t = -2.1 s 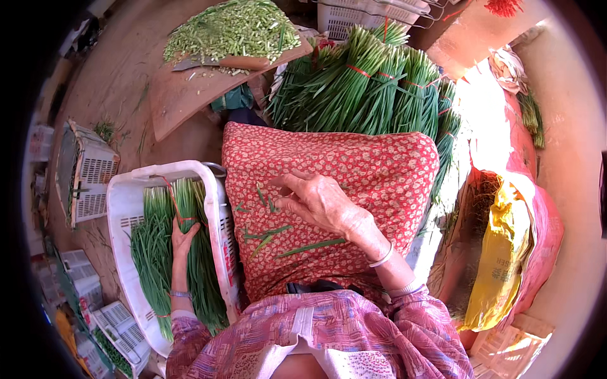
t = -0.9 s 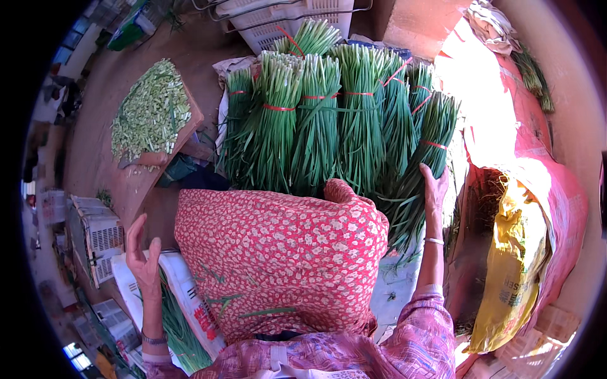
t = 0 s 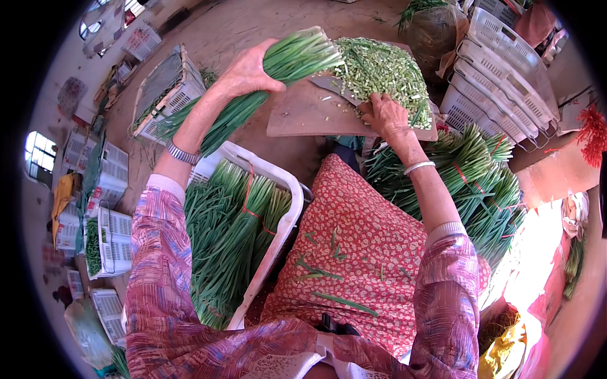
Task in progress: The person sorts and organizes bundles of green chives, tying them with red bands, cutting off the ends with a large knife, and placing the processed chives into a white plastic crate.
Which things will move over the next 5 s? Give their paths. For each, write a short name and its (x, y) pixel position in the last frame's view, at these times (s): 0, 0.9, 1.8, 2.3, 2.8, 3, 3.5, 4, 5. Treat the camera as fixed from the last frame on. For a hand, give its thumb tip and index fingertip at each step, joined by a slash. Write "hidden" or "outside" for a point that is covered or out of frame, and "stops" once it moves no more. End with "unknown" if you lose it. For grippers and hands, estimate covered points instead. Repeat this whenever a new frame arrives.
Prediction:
chive bundle with red band: (251, 85) (262, 123) (261, 123) (263, 123) (256, 128) (264, 128) (259, 139) (302, 193) (330, 221)
large knife with wooden handle: (349, 97) (363, 98) (350, 106) (337, 94) (342, 80) (349, 90) (381, 146) stops
left hand: (280, 86)/(282, 49) (329, 119)/(318, 90) (330, 115)/(323, 88) (331, 115)/(322, 93) (335, 113)/(318, 81) (313, 134)/(314, 131) (280, 135)/(288, 124) (308, 228)/(317, 188) (331, 250)/(337, 214)
right hand: (365, 109)/(374, 101) (372, 121)/(380, 117) (362, 132)/(373, 133) (350, 112)/(359, 111) (355, 95)/(360, 73) (316, 118)/(288, 87) (338, 202)/(323, 169) (430, 186)/(429, 175) (406, 195)/(402, 166)

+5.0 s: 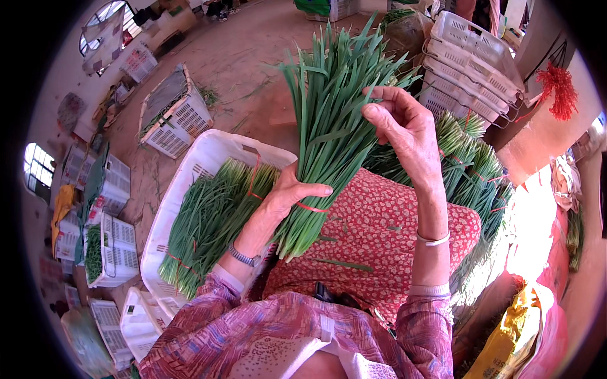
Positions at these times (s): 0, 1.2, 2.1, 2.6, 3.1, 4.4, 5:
chive bundle with red band: (324, 156) (351, 147) (343, 152) (326, 168) (333, 176) (329, 177) (328, 178)
left hand: (328, 192)/(330, 167) (331, 190)/(322, 146) (315, 185)/(306, 148) (298, 193)/(291, 166) (301, 197)/(301, 169) stops
right hand: (369, 105)/(367, 99) (432, 103)/(433, 94) (457, 123)/(443, 115) (435, 146)/(428, 142) (460, 150)/(454, 144) (404, 175)/(408, 173) (391, 174)/(396, 171)

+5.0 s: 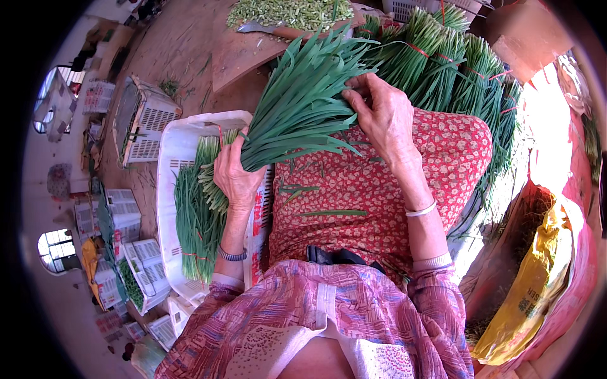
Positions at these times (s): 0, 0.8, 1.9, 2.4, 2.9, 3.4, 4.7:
chive bundle with red band: (285, 123) (266, 110) (261, 177) (262, 184) (256, 179) (264, 171) (289, 162)
left hand: (265, 155)/(246, 129) (266, 143)/(240, 116) (242, 165)/(247, 148) (240, 175)/(244, 161) (239, 170)/(251, 159) (245, 172)/(255, 168) (281, 177)/(280, 168)
right hand: (349, 94)/(356, 88) (315, 160)/(334, 127) (289, 145)/(290, 132) (383, 104)/(395, 91) (260, 157)/(244, 136) (277, 86)/(272, 68) (230, 64)/(242, 61)

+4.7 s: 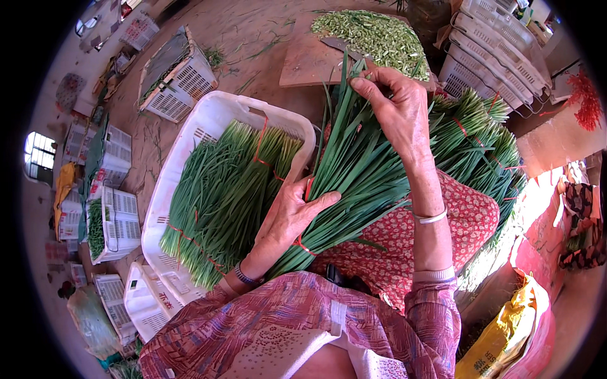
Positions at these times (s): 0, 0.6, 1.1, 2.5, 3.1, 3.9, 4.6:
chive bundle with red band: (346, 185) (353, 192) (355, 193) (332, 189) (320, 191) stops
left hand: (336, 195)/(333, 187) (346, 199)/(343, 188) (342, 198)/(342, 189) (314, 185)/(319, 173) (293, 184)/(298, 168) stops
right hand: (357, 80)/(362, 82) (367, 84)/(375, 89) (404, 87)/(401, 84) (473, 119)/(468, 113) (431, 121)/(428, 114) (445, 110)/(436, 106) (436, 104)/(439, 93)

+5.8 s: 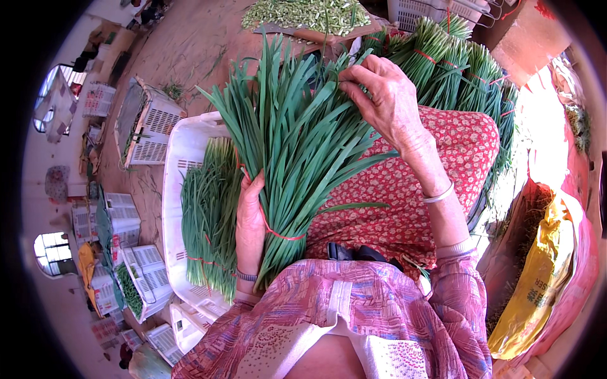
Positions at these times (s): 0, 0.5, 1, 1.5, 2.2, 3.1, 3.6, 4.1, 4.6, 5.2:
chive bundle with red band: (292, 166) (292, 170) (292, 172) (290, 174) (276, 108) (230, 161) (316, 160) (319, 170) (308, 171) (322, 177)
left hand: (262, 174)/(267, 156) (264, 172)/(269, 156) (267, 171)/(270, 157) (266, 159)/(271, 146) (263, 140)/(271, 113) (217, 114)/(237, 68) (347, 163)/(288, 80) (329, 177)/(331, 122) (332, 170)/(319, 119) (345, 181)/(323, 129)
right hand: (347, 86)/(348, 76) (360, 101)/(355, 83) (326, 125)/(318, 109) (405, 56)/(395, 40) (317, 119)/(309, 63) (289, 83)/(307, 45) (355, 87)/(343, 71) (352, 86)/(347, 70) (336, 72)/(340, 62) (340, 91)/(339, 71)

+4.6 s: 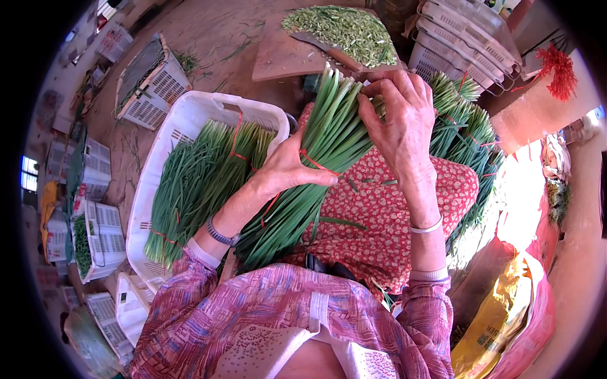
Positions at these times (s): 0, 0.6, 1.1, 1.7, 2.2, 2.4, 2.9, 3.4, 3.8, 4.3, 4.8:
chive bundle with red band: (308, 175) (318, 185) (319, 188) (319, 190) (307, 189) (309, 189) (311, 192) (316, 198) (232, 186) (187, 181) (224, 177)
left hand: (331, 180)/(331, 133) (339, 195)/(330, 143) (340, 195)/(330, 145) (339, 198)/(333, 149) (331, 191)/(328, 149) (334, 192)/(330, 148) (333, 192)/(321, 148) (340, 204)/(338, 169) (252, 183)/(269, 153) (196, 160)/(191, 142) (227, 162)/(230, 155)
right hand: (367, 98)/(374, 91) (362, 114)/(365, 98) (382, 87)/(392, 87) (385, 80)/(391, 78) (371, 134)/(384, 126) (405, 111)/(410, 109) (369, 137)/(384, 125) (353, 137)/(354, 104) (433, 124)/(432, 127) (413, 129)/(412, 130) (412, 136)/(412, 138)

